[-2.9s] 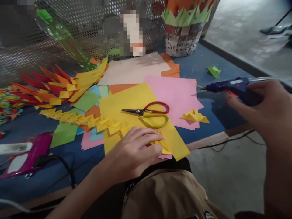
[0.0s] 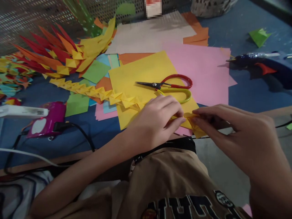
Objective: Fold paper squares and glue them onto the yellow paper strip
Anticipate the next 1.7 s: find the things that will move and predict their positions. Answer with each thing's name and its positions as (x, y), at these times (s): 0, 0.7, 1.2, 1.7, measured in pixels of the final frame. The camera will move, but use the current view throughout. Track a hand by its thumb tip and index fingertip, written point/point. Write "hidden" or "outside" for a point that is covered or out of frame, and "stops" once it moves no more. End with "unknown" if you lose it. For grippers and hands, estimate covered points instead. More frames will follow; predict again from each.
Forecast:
long yellow strip of folded paper units: (121, 99) (123, 98) (130, 101) (127, 100)
left hand: (184, 118)/(182, 118) (185, 129)/(184, 126) (184, 147)/(188, 127) (181, 148)/(190, 127)
right hand: (199, 122)/(195, 114) (201, 123)/(200, 113) (211, 135)/(196, 129) (215, 130)/(193, 128)

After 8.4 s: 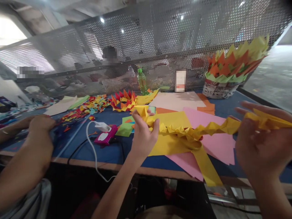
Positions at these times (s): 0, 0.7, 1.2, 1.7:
long yellow strip of folded paper units: (192, 132) (189, 134) (192, 145) (195, 155)
left hand: (155, 118)/(147, 111) (150, 124)/(160, 115) (157, 132)/(155, 117) (187, 159)/(191, 157)
right hand: (239, 122)/(266, 105) (223, 132)/(208, 120) unknown

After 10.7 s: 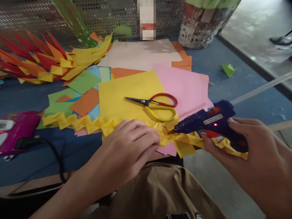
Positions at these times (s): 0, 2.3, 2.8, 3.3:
dark blue hot glue gun: (214, 122) (224, 97) stops
long yellow strip of folded paper units: (153, 129) (158, 130) (165, 131) (164, 130)
left hand: (157, 146)/(158, 146) (162, 140)/(161, 137) (163, 130)/(163, 131) (168, 157)/(167, 134)
right hand: (207, 136)/(225, 125) (196, 155)/(184, 145) (188, 151)/(176, 145) (186, 150)/(181, 148)

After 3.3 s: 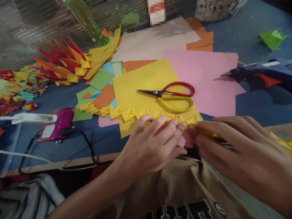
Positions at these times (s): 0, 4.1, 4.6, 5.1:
long yellow strip of folded paper units: (180, 122) (158, 115) (166, 113) (178, 114)
left hand: (185, 149)/(183, 126) (114, 118)/(76, 99) (124, 111)/(82, 96) (135, 112)/(119, 100)

